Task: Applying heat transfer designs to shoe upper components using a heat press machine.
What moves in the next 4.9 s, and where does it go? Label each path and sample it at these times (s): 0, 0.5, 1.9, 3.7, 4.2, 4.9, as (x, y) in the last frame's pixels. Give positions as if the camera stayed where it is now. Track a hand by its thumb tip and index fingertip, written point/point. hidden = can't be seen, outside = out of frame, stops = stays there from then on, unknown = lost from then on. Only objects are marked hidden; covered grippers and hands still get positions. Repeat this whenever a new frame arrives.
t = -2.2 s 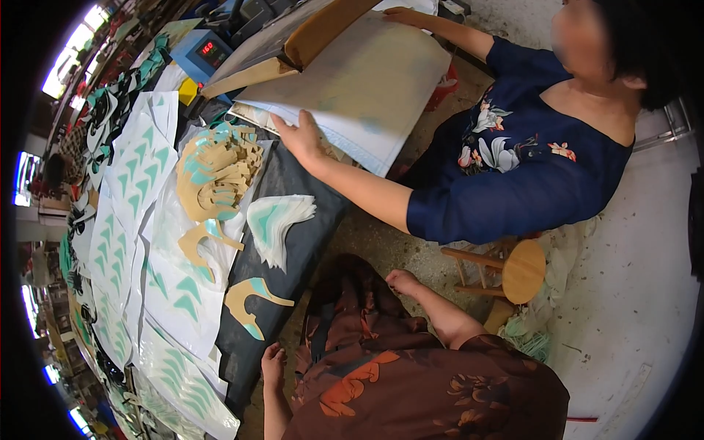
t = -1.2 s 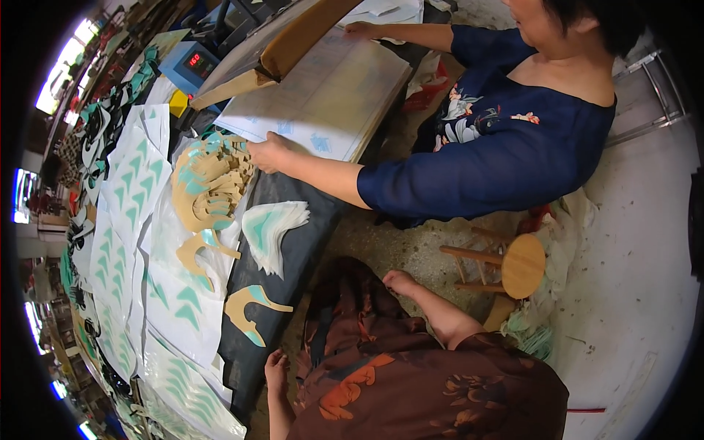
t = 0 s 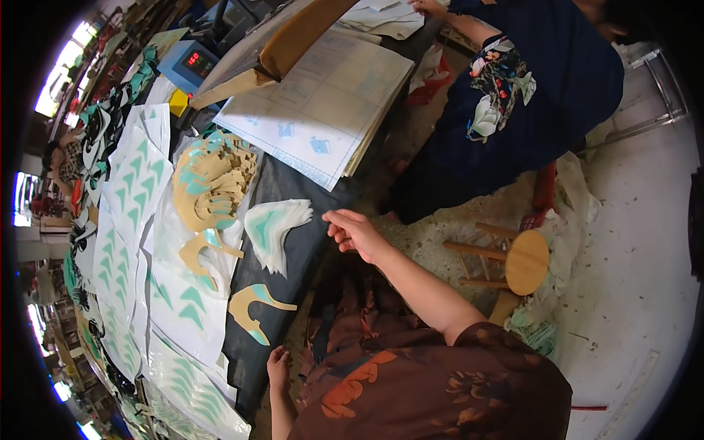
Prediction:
right hand: (335, 214)/(330, 222) (327, 193)/(323, 198) (374, 271)/(373, 271) (387, 280)/(386, 280) stops

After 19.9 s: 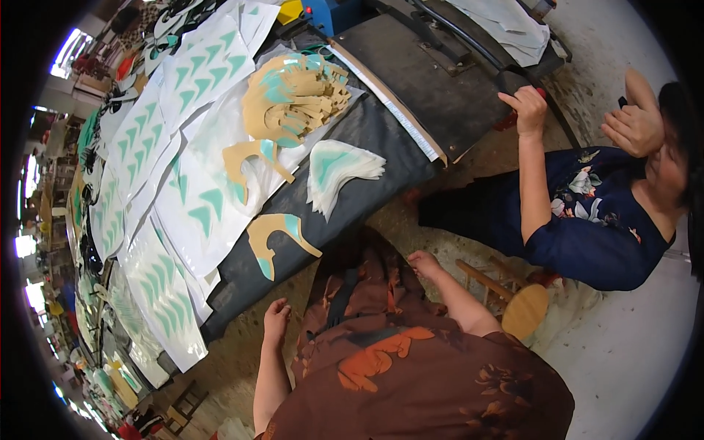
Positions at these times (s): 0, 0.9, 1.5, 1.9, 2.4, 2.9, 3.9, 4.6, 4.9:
tan shoe upper piece with teal patches: (262, 227) (262, 227) (262, 227) (262, 227) (262, 227) (262, 227) (262, 227) (275, 226) (277, 227)
left hand: (289, 307)/(287, 301) (279, 297)/(277, 292) (286, 318)/(285, 313) (293, 314)/(291, 310) (298, 316)/(296, 313) (305, 313)/(302, 309) (278, 281)/(276, 278) (272, 271)/(278, 272) (274, 271)/(279, 273)
right hand: (409, 262)/(408, 259) (426, 262)/(423, 256) (415, 246)/(409, 240) (421, 240)/(416, 235) (413, 240)/(408, 234) (428, 241)/(424, 236) (437, 266)/(433, 260) (447, 269)/(444, 263) (445, 277)/(443, 272)

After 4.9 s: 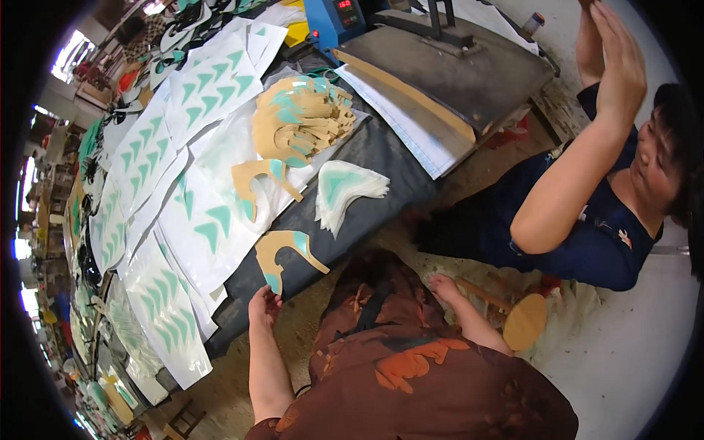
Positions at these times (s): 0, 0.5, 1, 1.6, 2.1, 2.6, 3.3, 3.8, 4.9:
left hand: (267, 286)/(272, 289) (262, 290)/(265, 293) (259, 286)/(261, 288) (241, 299)/(235, 294) (260, 323)/(248, 316) (295, 343)/(289, 336) (328, 337)/(326, 333) (330, 342)/(329, 337) (343, 338)/(342, 333)
right hand: (430, 286)/(428, 282) (425, 298)/(424, 294) (419, 299)/(417, 296) (415, 302)/(414, 297) (445, 309)/(444, 307) (451, 310)/(450, 306) (453, 315)/(452, 311) (450, 313)/(448, 310) (459, 310)/(457, 306)

